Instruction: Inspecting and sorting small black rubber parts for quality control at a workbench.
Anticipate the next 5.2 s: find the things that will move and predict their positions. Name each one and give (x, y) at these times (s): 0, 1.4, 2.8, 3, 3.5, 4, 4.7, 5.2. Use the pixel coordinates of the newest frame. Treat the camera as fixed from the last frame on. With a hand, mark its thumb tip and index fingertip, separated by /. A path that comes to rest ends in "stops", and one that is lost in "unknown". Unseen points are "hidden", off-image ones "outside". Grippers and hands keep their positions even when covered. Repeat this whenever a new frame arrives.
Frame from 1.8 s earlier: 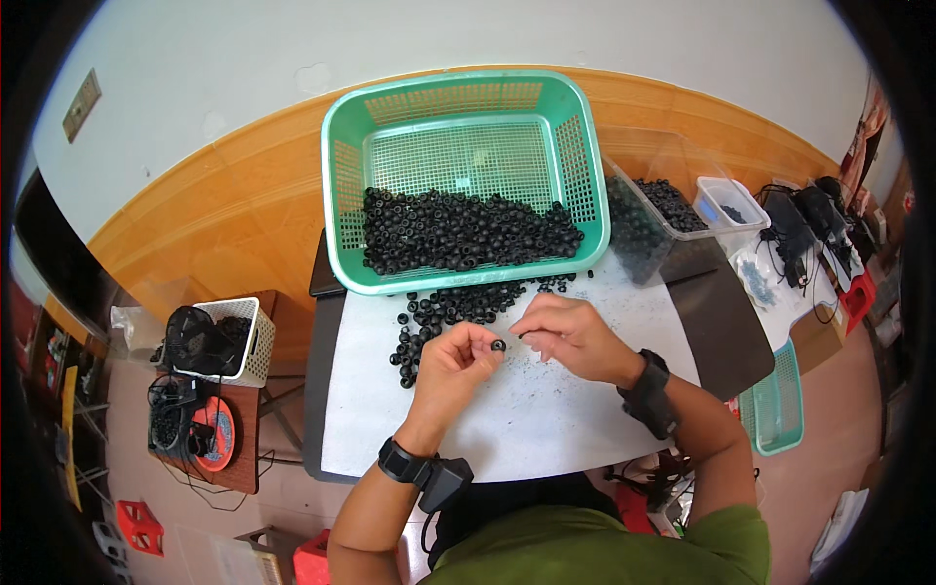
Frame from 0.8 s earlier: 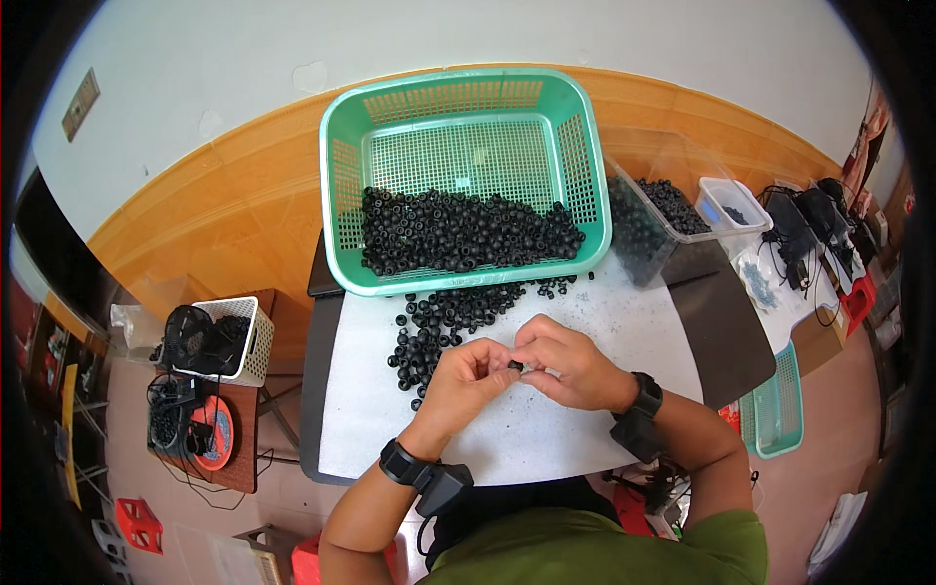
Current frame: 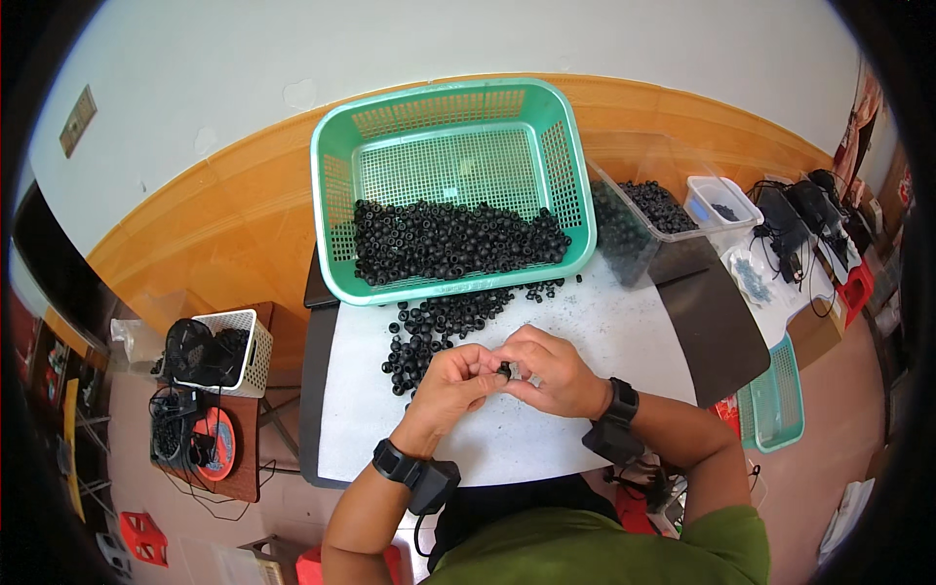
small black rubber ring: hidden hidden (498, 374) (503, 377) (538, 351) (535, 350) (539, 347) (535, 355)
left hand: (501, 379)/(502, 371) (371, 323)/(380, 321) (476, 355)/(475, 349) (495, 386)/(501, 370) (534, 356)/(544, 350) (531, 354)/(542, 338) (539, 362)/(538, 343) (539, 372)/(534, 353)
right hand: (508, 387)/(504, 360) (469, 372)/(444, 336) (574, 322)/(570, 321) (599, 314)/(596, 313) (582, 299)/(581, 298) (575, 312)/(577, 307) (555, 349)/(552, 342) (548, 353)/(544, 346)

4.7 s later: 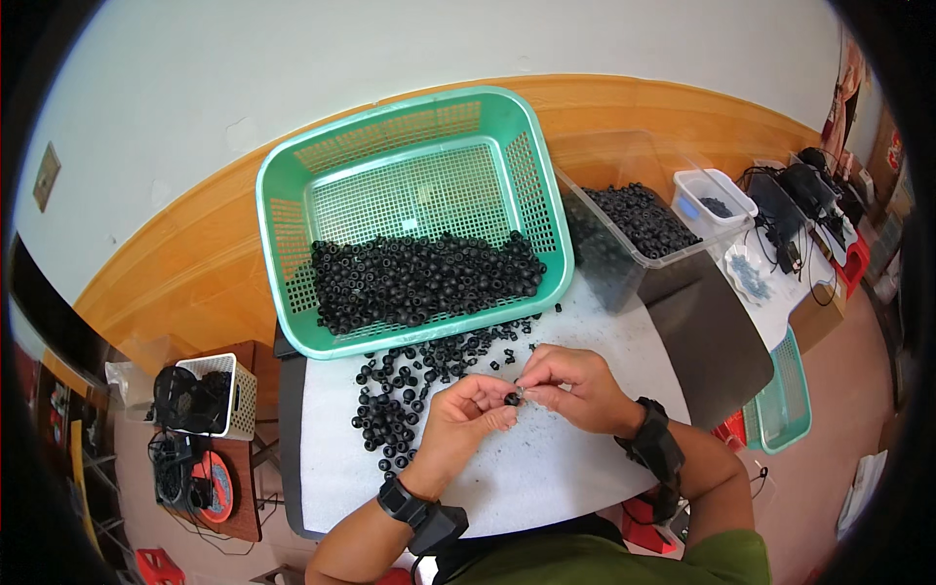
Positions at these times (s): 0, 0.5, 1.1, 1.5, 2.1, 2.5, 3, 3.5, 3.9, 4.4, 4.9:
small black rubber ring: (512, 398) (509, 406) (496, 389) (495, 388) (515, 406) (513, 406) (512, 404) (612, 296) (680, 201) hidden hidden
left hand: (515, 411)/(513, 389) (516, 418)/(510, 399) (495, 396)/(494, 387) (492, 392)/(492, 384) (516, 414)/(515, 399) (516, 414)/(515, 400) (517, 413)/(516, 403) (519, 422)/(518, 414) (478, 374)/(480, 370) (458, 365)/(464, 367) (447, 360)/(454, 363)
right hand: (531, 396)/(526, 391) (524, 400)/(518, 396) (566, 375)/(565, 371) (538, 375)/(537, 372) (533, 399)/(514, 396) (529, 401)/(520, 396) (523, 420)/(512, 402) (519, 426)/(523, 418) (671, 219)/(683, 196) (536, 364)/(538, 364) (526, 358)/(528, 356)

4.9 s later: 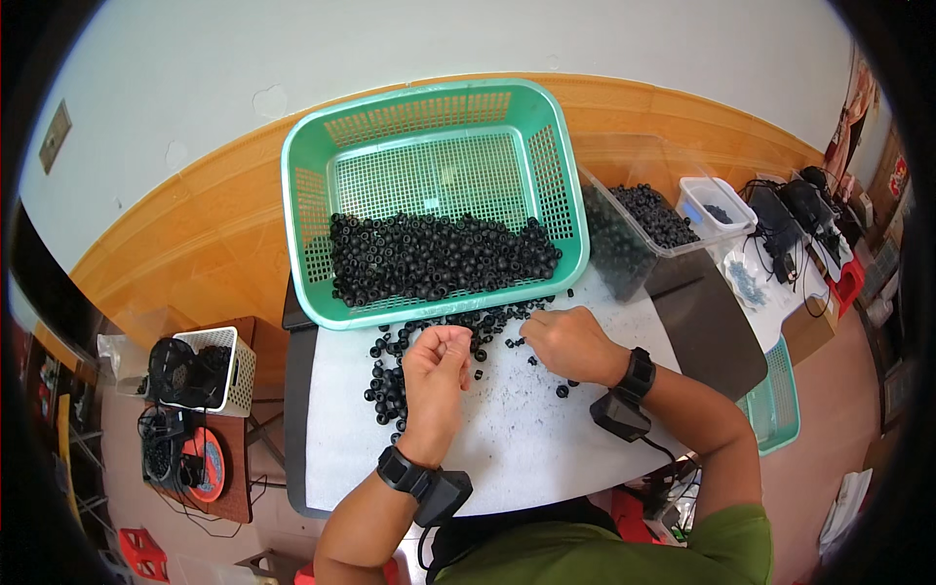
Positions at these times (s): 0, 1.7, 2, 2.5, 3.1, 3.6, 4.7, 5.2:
small black rubber ring: hidden (498, 359) (502, 359) (507, 364) (518, 371) (518, 367) (520, 371) (523, 373)
left hand: (466, 336)/(473, 338) (501, 364)/(501, 356) (502, 367)/(504, 359) (509, 372)/(510, 360) (520, 377)/(520, 366) (519, 379)/(520, 364) (520, 382)/(522, 371) (524, 382)/(525, 370)
right hand: (538, 340)/(539, 339) (565, 316)/(563, 312) (557, 329)/(560, 328) (552, 338)/(553, 334) (534, 371)/(529, 366) (533, 363)/(535, 360) (538, 369)/(535, 362) (538, 373)/(535, 362)

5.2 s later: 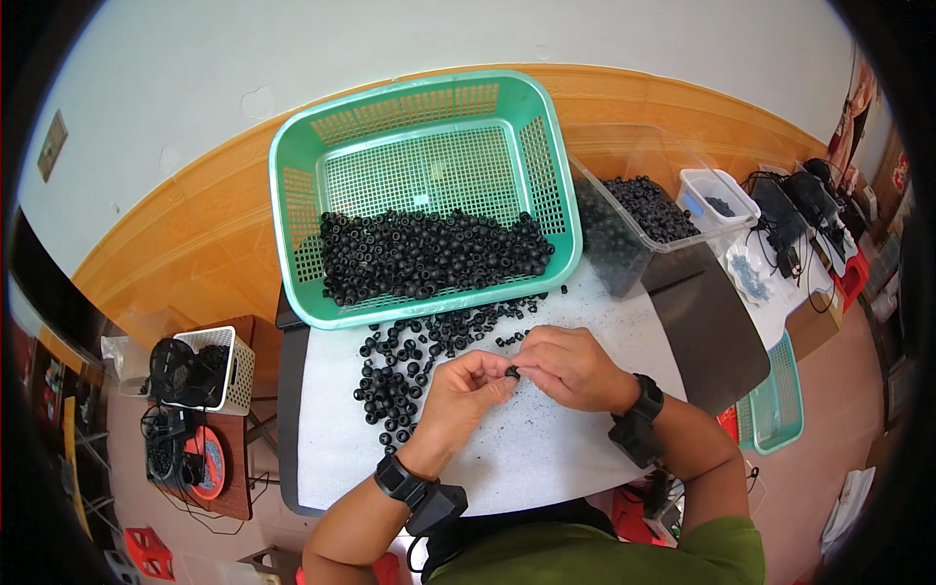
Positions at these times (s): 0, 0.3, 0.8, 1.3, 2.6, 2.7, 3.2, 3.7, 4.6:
left hand: (513, 382)/(514, 370) (509, 378)/(508, 367) (512, 385)/(506, 379) (512, 383)/(510, 377) (458, 335)/(467, 339) unknown
right hand: (527, 373)/(523, 362) (522, 385)/(517, 365) (517, 390)/(522, 375) (520, 380)/(524, 372) (544, 361)/(537, 326) (558, 369)/(546, 345) (551, 338)/(554, 335) (573, 362)/(569, 354) (525, 379)/(509, 359)

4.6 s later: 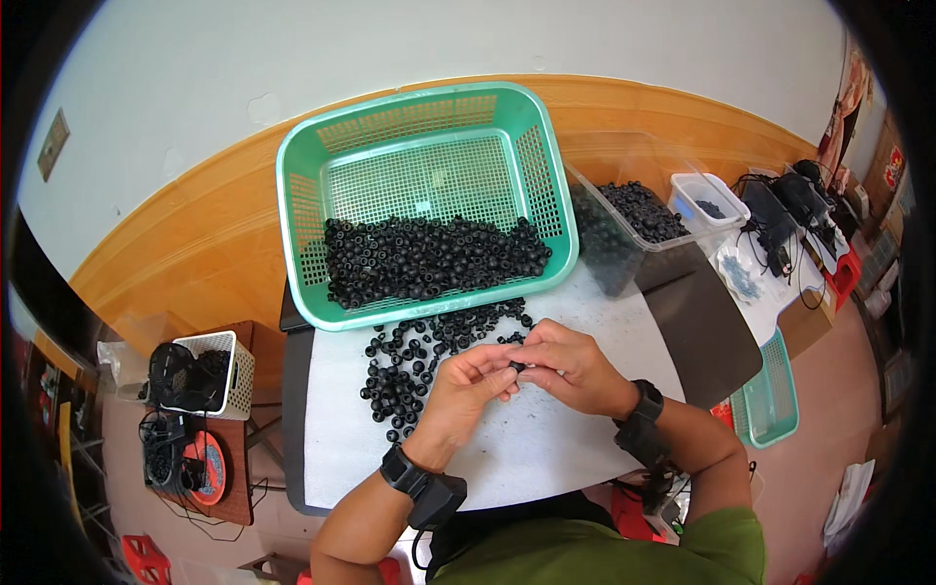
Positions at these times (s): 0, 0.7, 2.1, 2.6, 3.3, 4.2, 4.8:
small black rubber ring: (518, 367) (516, 366) (518, 371) (521, 372) (486, 344) (519, 365) (518, 365)
left hand: (512, 371)/(519, 348) (505, 362)/(516, 365) (515, 378)/(520, 364) (519, 377)/(524, 369) (485, 346)/(491, 340) (515, 374)/(521, 360) (518, 372)/(521, 362)
right hand: (526, 375)/(511, 355) (540, 365)/(526, 357) (538, 375)/(535, 371) (535, 365)/(539, 362) (534, 355)/(532, 345) (534, 359)/(522, 349) (529, 360)/(517, 351)

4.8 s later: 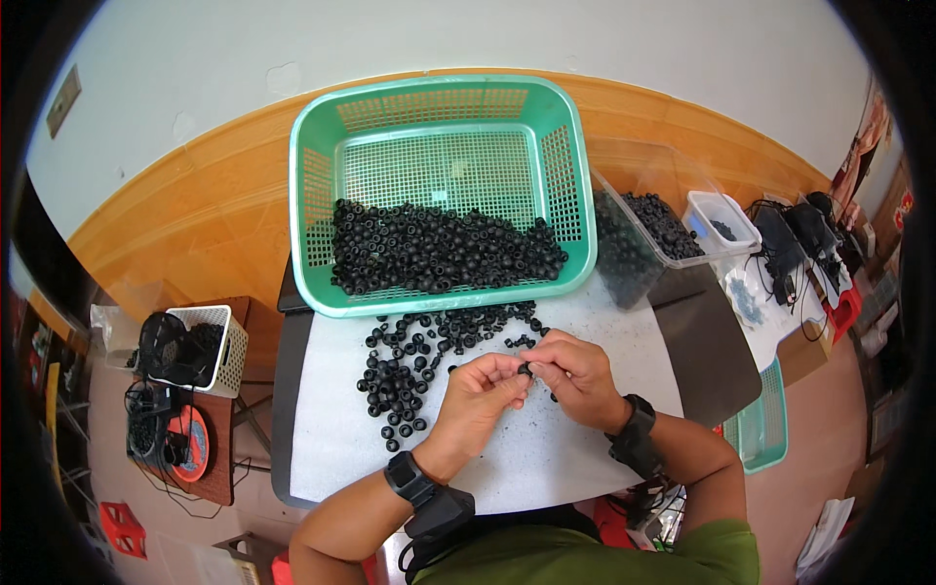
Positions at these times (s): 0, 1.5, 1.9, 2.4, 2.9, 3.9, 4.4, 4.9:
left hand: (525, 377)/(528, 367) (527, 382)/(528, 368) (525, 383)/(527, 370) (528, 382)/(534, 374) (475, 342)/(487, 348) (553, 441)/(547, 439) (552, 440)/(545, 439) (552, 450)/(543, 444)
right hand: (537, 366)/(526, 355) (535, 372)/(527, 359) (527, 383)/(524, 358) (539, 375)/(542, 361) (674, 239)/(682, 218) (537, 354)/(545, 298) (535, 385)/(529, 335) (529, 359)/(530, 311)

